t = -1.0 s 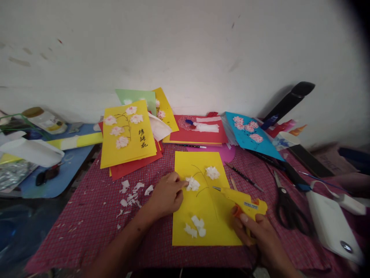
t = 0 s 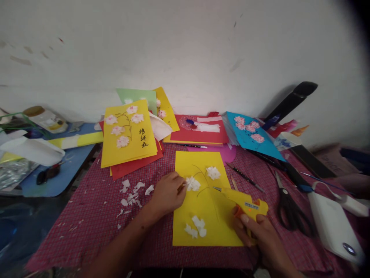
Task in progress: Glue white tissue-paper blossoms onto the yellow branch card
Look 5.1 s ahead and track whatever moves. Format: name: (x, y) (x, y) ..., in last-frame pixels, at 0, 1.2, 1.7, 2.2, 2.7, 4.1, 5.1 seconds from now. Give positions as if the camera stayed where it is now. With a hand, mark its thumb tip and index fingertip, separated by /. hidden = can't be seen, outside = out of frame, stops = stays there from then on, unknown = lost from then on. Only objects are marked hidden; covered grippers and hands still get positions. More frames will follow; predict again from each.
yellow hot glue gun: (246, 204) (201, 175) (196, 176) (196, 176) (196, 177) (197, 177) (200, 177)
right hand: (240, 214)/(239, 229) (199, 186)/(211, 188) (194, 184)/(207, 189) (194, 184)/(207, 190) (194, 185)/(207, 190) (195, 185)/(206, 188) (198, 186)/(208, 190)

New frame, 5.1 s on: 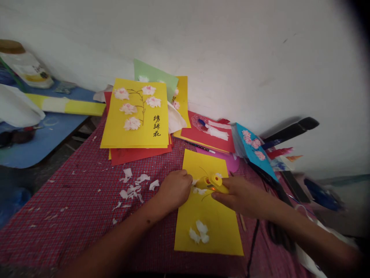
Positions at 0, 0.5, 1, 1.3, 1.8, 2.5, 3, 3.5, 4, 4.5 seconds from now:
yellow hot glue gun: (214, 182) (212, 183) (228, 185) (244, 198) (242, 207) stops
left hand: (193, 183)/(188, 187) (193, 183)/(188, 187) (192, 183)/(188, 187) (194, 184)/(190, 188) (197, 186)/(192, 189) (189, 184)/(194, 184) (190, 184)/(194, 181) (192, 186)/(194, 184) (195, 188)/(193, 188) (197, 188)/(193, 190)
right hand: (213, 192)/(220, 197) (212, 194)/(221, 198) (230, 199)/(227, 205) (241, 208)/(233, 214) (237, 216)/(235, 229) (237, 215)/(235, 230) (239, 215)/(233, 225) (239, 216)/(232, 223) (239, 216)/(234, 228) (237, 215)/(234, 227)

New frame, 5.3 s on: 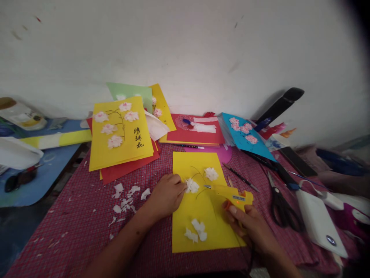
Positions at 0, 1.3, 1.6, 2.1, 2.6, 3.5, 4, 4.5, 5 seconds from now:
left hand: (186, 190)/(186, 192) (181, 192)/(185, 193) (183, 189)/(184, 192) (187, 186)/(186, 188) (185, 186)/(186, 190) (182, 186)/(184, 190) (178, 192)/(183, 193) (175, 190)/(184, 187) (173, 187)/(182, 185)

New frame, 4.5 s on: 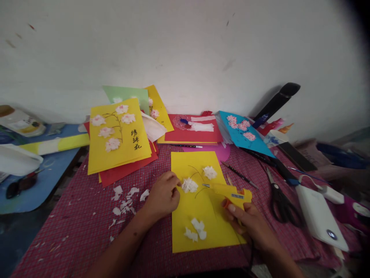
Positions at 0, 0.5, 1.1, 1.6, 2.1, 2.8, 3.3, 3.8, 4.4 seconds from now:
yellow hot glue gun: (232, 194) (233, 193) (284, 230) (290, 234) (266, 245) (226, 238) (223, 237) (237, 249) (247, 237)
left hand: (174, 190)/(182, 187) (172, 188)/(181, 185) (188, 193)/(196, 191) (252, 258)/(260, 258) outside/(284, 259) outside/(235, 230) (245, 276)/(229, 230) outside/(242, 243) (267, 261)/(252, 239)
right hand: (228, 205)/(223, 211) (229, 203)/(224, 207) (284, 245)/(268, 245) (292, 250)/(270, 241) outside/(271, 243) (231, 157)/(230, 159) (228, 159)/(231, 155) (230, 157)/(233, 152) (330, 200)/(315, 190)

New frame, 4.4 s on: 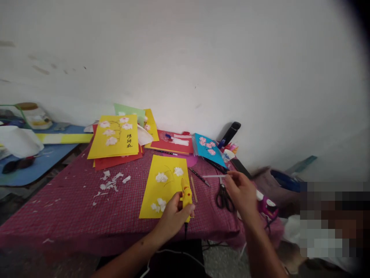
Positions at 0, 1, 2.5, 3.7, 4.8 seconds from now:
yellow hot glue gun: (187, 196) (193, 196) (188, 197) (193, 202) (206, 209)
long translucent glue stick: (223, 176) (253, 233) (239, 245) (236, 233) (245, 246)
left hand: (192, 204)/(190, 200) (202, 209)/(195, 205) (195, 214)/(191, 199) (197, 221)/(194, 204) (197, 245)/(198, 209)
right hand: (226, 175)/(225, 173) (226, 219)/(223, 213) (220, 230)/(220, 223) (220, 222)/(216, 223) (200, 218)/(198, 211)

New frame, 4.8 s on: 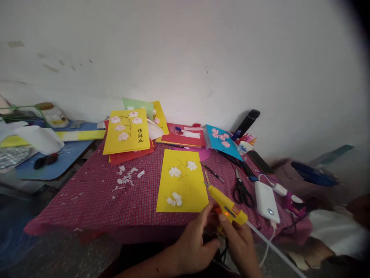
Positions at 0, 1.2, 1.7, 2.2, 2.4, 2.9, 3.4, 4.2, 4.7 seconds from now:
yellow hot glue gun: (227, 207) hidden hidden hidden (230, 184) (228, 184) (226, 183) (188, 181) (186, 180)
long translucent glue stick: (276, 250) hidden hidden hidden (252, 194) (260, 202) (267, 207) (231, 199) (229, 196)
left hand: (219, 244)/(218, 207) (167, 171)/(178, 161) (168, 176)/(173, 179) (169, 177)/(174, 176) (169, 176)/(173, 177) (167, 175)/(172, 176) (172, 188)/(176, 188) (165, 178)/(170, 178) (165, 178)/(170, 176)

